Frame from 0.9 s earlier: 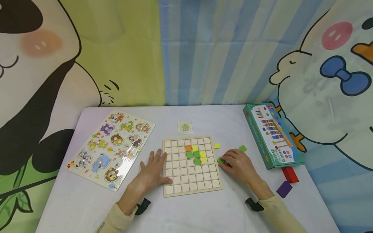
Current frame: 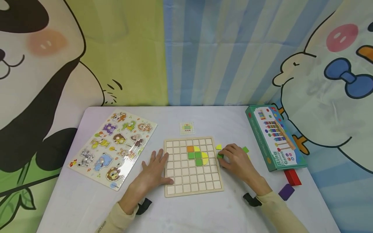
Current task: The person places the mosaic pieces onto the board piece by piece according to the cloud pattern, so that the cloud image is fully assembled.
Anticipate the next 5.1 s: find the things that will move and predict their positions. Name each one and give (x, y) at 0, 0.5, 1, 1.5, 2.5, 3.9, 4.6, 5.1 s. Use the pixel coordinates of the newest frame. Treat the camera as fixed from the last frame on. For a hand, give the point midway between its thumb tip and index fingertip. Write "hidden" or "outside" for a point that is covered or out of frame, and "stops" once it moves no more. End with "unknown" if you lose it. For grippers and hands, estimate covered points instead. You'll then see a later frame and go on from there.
green square tile: (220, 156) (199, 158) (191, 162) stops
yellow quarter-circle tile: (219, 147) (219, 147) (219, 147) (219, 147) hidden (218, 147) (206, 143) (186, 149)
right hand: (218, 158) (197, 159) (190, 165) (190, 167) (199, 160) (216, 149) (204, 146) (185, 150)

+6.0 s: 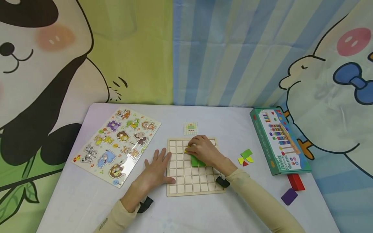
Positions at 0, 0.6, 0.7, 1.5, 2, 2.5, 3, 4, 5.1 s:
green square tile: (248, 152) (248, 152) (248, 152) (248, 152) (248, 152) (248, 152) (250, 155) (252, 154) (192, 153)
right hand: (185, 153) (186, 152) (186, 152) (213, 149) (235, 156) (245, 154) (247, 155) (248, 154) (188, 154)

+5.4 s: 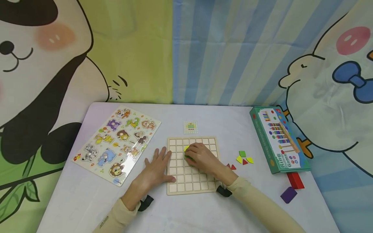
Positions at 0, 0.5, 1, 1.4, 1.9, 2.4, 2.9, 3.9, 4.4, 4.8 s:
green square tile: (242, 154) (242, 154) (242, 154) (242, 154) (242, 154) (243, 154) (238, 151) (189, 160) stops
right hand: (184, 158) (184, 158) (192, 155) (218, 147) (243, 152) (242, 155) (238, 153) (189, 162) (187, 162) (185, 165)

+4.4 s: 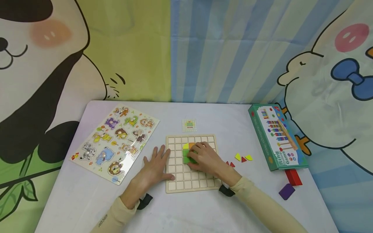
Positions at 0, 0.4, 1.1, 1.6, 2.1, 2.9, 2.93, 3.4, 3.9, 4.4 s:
right hand: (186, 161) (184, 163) (203, 153) (234, 154) (247, 159) (248, 162) stops

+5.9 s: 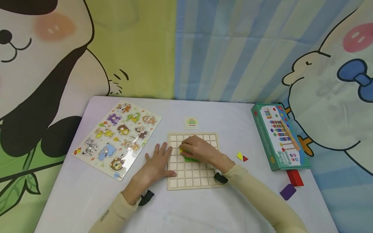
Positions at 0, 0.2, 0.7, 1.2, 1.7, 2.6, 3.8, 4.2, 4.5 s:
right hand: (180, 152) (179, 153) (178, 154) (181, 154) (207, 146) (238, 156) (238, 154) stops

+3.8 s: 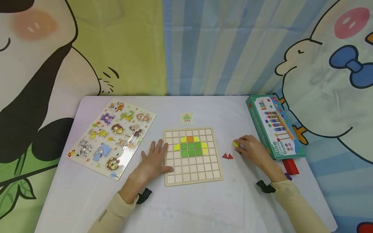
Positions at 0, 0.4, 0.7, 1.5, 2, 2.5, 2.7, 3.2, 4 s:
yellow quarter-circle tile: (236, 144) (235, 144) (234, 144) (186, 148) (177, 154) stops
right hand: (234, 147) (234, 146) (233, 146) (185, 152) (176, 158) (175, 158) (175, 158) (180, 156) (221, 146)

